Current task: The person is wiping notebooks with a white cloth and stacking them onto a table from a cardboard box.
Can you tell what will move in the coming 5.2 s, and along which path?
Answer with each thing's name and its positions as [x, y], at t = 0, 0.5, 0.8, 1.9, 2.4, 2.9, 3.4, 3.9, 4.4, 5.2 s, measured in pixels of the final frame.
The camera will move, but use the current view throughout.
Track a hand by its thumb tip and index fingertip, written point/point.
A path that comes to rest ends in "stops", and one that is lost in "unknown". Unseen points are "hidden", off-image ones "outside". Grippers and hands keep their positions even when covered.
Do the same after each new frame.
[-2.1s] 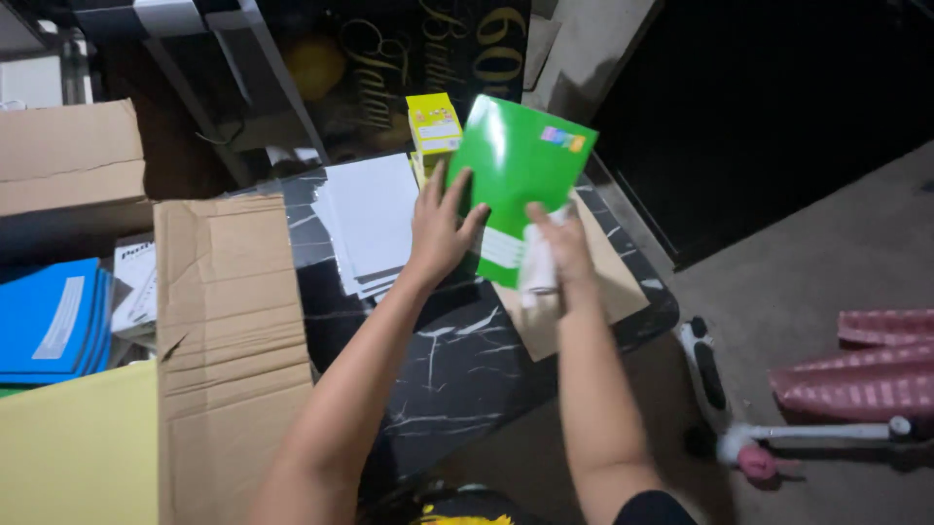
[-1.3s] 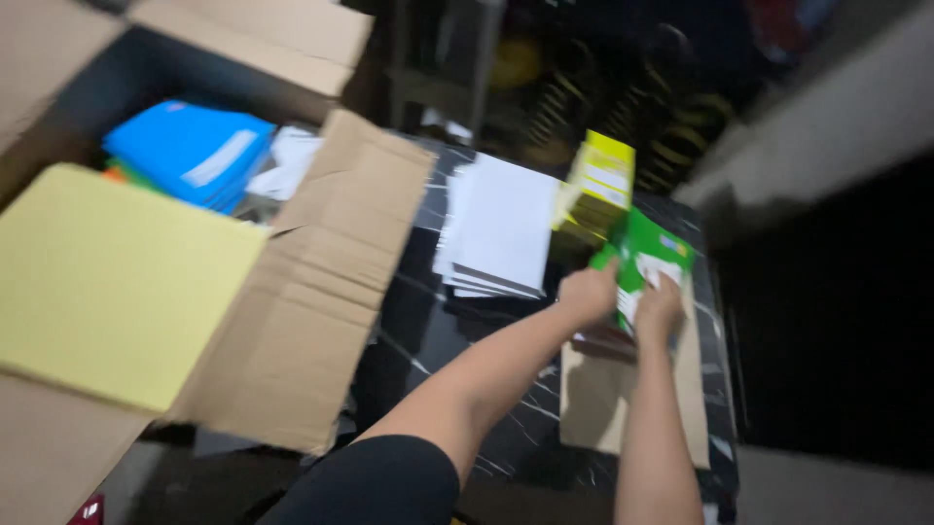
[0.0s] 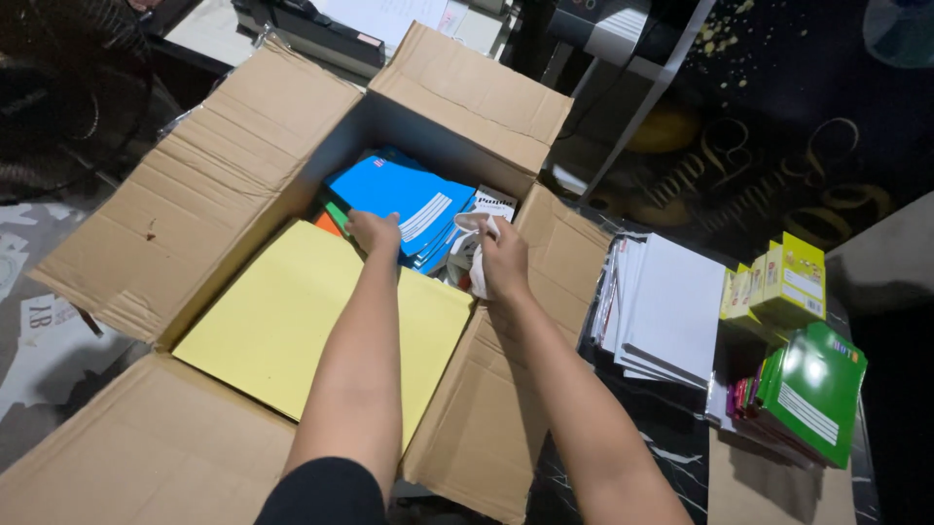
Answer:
white cloth: [476, 248] [488, 230] [555, 225] [615, 299] [581, 264] [648, 288] [635, 315] [632, 361] [596, 366] [642, 327]
blue notebook: [397, 201] [425, 195] [533, 241] [588, 320] [611, 323] [606, 304] [627, 265] [660, 267] [632, 307] [618, 325]
left hand: [394, 217]/[346, 212] [415, 214]/[387, 172] [512, 263]/[504, 212] [560, 329]/[566, 286] [569, 320]/[576, 276] [577, 310]/[579, 261] [600, 285]/[597, 241] [622, 295]/[621, 247] [591, 272]/[629, 298] [597, 315]/[621, 325]
right hand: [479, 221]/[477, 217] [503, 219]/[496, 209] [552, 243]/[550, 206] [598, 289]/[636, 261] [574, 283]/[608, 241] [632, 283]/[669, 254] [641, 308]/[668, 284] [668, 330]/[657, 303] [588, 360]/[599, 357] [668, 300]/[659, 301]

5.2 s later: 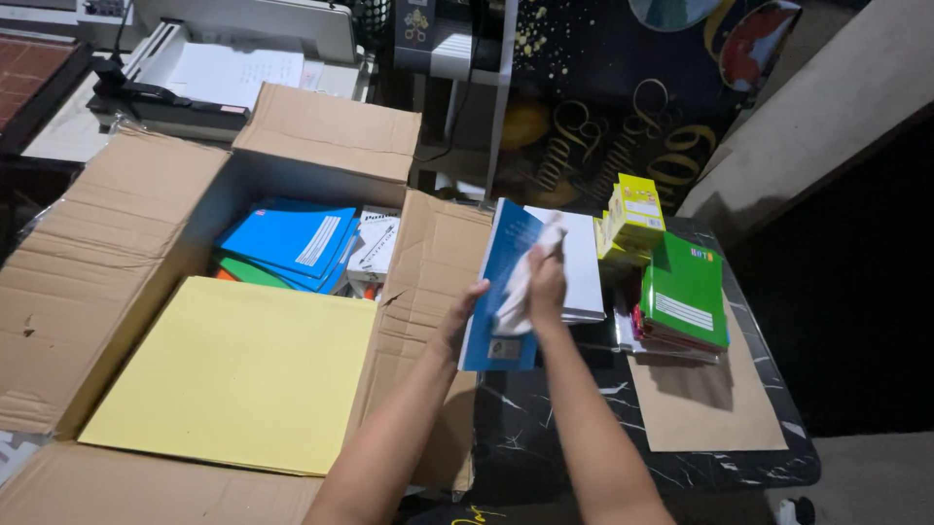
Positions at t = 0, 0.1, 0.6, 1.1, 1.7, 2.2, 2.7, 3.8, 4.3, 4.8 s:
white cloth: [525, 280] [488, 300] [478, 287] [498, 287] [493, 283] [468, 280] [475, 317] [531, 345] [672, 364] [723, 338]
blue notebook: [506, 286] [514, 279] [519, 274] [503, 274] [495, 269] [506, 261] [460, 225] [532, 272] [674, 273] [681, 283]
left hand: [484, 282]/[511, 286] [479, 279]/[504, 282] [471, 272]/[498, 269] [464, 270]/[497, 265] [462, 266]/[498, 263] [455, 257]/[492, 254] [409, 224]/[446, 203] [527, 270]/[536, 259] [628, 293]/[607, 258] [652, 306]/[652, 282]
right hand: [533, 248]/[534, 254] [493, 270]/[524, 235] [480, 256]/[485, 221] [498, 269]/[506, 234] [512, 238]/[536, 215] [468, 255]/[481, 221] [503, 270]/[495, 269] [547, 272]/[535, 263] [694, 324]/[692, 328] [744, 317]/[751, 321]

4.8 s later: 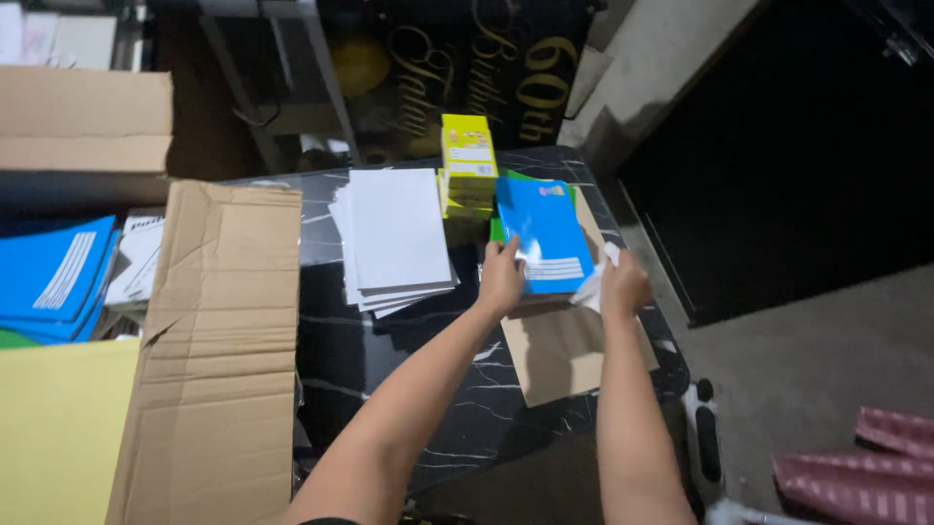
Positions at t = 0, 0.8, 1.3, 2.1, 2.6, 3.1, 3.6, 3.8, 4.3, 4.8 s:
white cloth: [595, 281] [377, 201] [168, 304] [229, 191] [304, 234] [336, 232] [364, 260] [388, 246] [348, 281] [365, 219]
blue notebook: [44, 271] [44, 271] [64, 264] [178, 266] [308, 270] [350, 288] [305, 205] [331, 228] [338, 255] [356, 272]
left hand: [521, 263]/[518, 238] [109, 235]/[62, 238] [109, 276]/[57, 308] [214, 278]/[184, 235] [295, 285]/[285, 247] [329, 289]/[331, 247] [320, 244]/[301, 202] [332, 261]/[314, 219] [316, 264]/[342, 249] [355, 292]/[364, 251]
right hand: [611, 257]/[619, 259] [371, 218]/[372, 181] [181, 303]/[165, 297] [208, 240]/[217, 208] [306, 268]/[303, 236] [326, 266]/[328, 223] [348, 294]/[361, 257] [374, 277]/[388, 244] [346, 294]/[355, 292] [375, 253]/[382, 221]

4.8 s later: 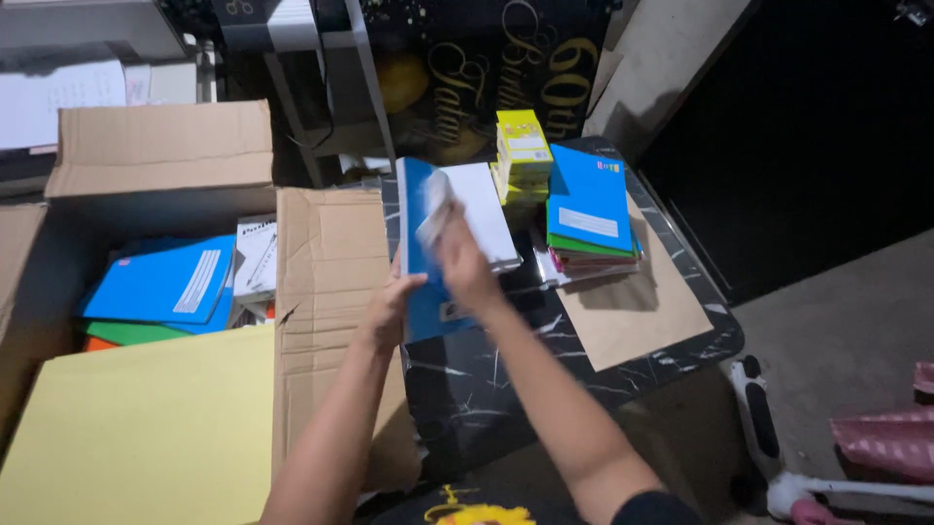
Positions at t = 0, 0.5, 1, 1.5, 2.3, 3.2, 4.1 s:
white cloth: [435, 209] [497, 288] [619, 232] [573, 226] [480, 274] [415, 295] [341, 253]
blue notebook: [435, 255] [430, 198] [607, 151] [567, 199] [565, 214] stops
blue notebook: [159, 281] [159, 281] [159, 281] [159, 281] [134, 290] [33, 295] [352, 283]
left hand: [428, 278]/[428, 242] [410, 243]/[398, 201] [520, 265]/[516, 247] [364, 239]/[370, 234] [162, 304]/[150, 323] [78, 334]/[31, 326] [333, 321]/[316, 279]
right hand: [447, 238]/[449, 210] [504, 229]/[467, 245] [598, 224]/[607, 224] [577, 247]/[570, 229] [509, 247]/[485, 245] [446, 261]/[416, 268] [333, 290]/[337, 251]

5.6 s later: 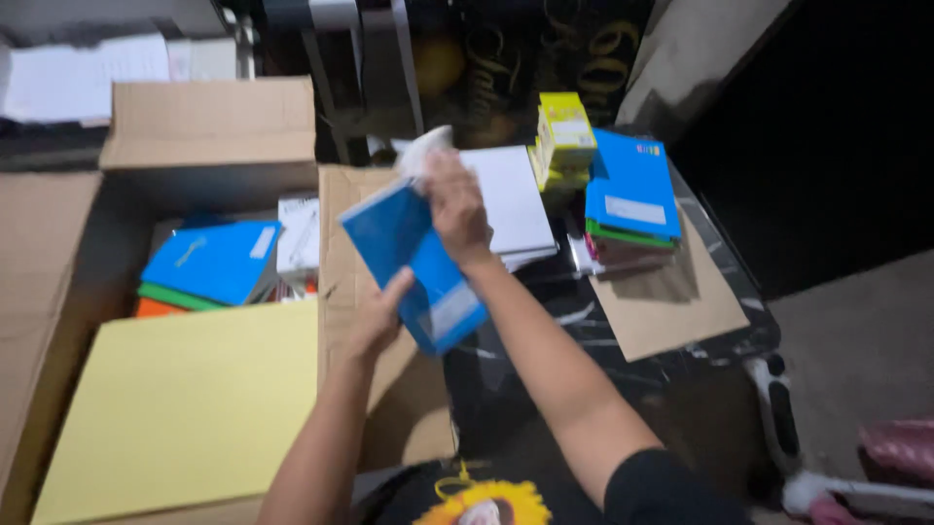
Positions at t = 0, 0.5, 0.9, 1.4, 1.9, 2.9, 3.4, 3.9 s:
white cloth: [425, 155] [443, 209] [473, 248] [484, 275] [486, 280] [386, 252] [405, 208] [443, 184]
blue notebook: [414, 265] [384, 212] [405, 207] [406, 201] [409, 206] [420, 263] [413, 273] [419, 282]
left hand: [405, 274]/[413, 266] [386, 243]/[391, 232] [401, 249]/[403, 229] [388, 235]/[393, 222] [390, 239]/[395, 217] [413, 271]/[417, 245] [383, 264]/[419, 245] [405, 251]/[418, 213]
right hand: [432, 184]/[429, 159] [433, 233]/[445, 200] [475, 233]/[494, 206] [490, 235]/[470, 237] [494, 239]/[478, 241] [406, 284]/[388, 247] [411, 253]/[390, 222] [430, 220]/[433, 179]

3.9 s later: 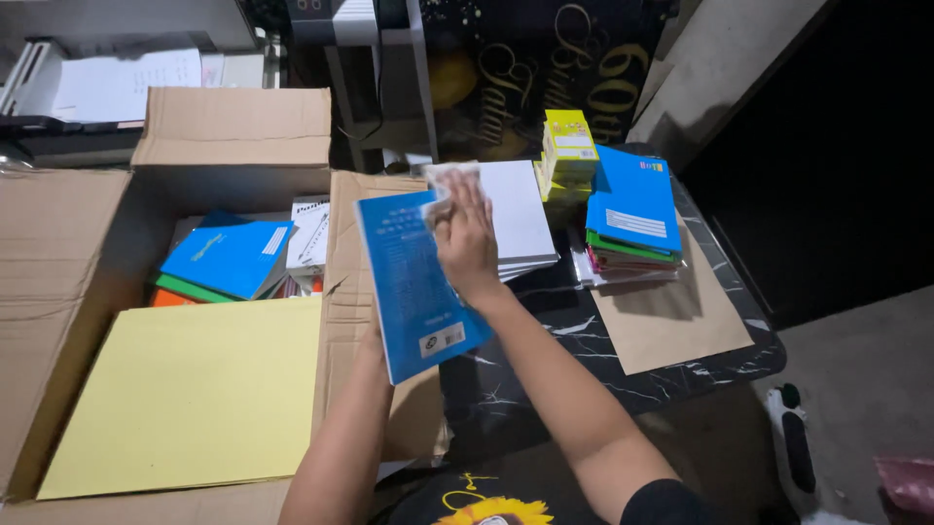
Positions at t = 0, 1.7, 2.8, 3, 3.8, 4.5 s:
white cloth: [447, 190] [415, 276] [477, 233] [451, 229] [648, 278] [665, 280]
blue notebook: [420, 283] [396, 263] [439, 255] [471, 269] [597, 186] [632, 199]
left hand: [407, 252]/[422, 217] [391, 270]/[428, 260] [424, 269]/[417, 241] [441, 282]/[437, 251] [562, 232]/[537, 206] [597, 232]/[587, 216]
right hand: [433, 224]/[437, 184] [409, 306]/[421, 259] [458, 256]/[457, 225] [444, 244]/[439, 208] [663, 239]/[653, 237] [673, 249]/[672, 254]

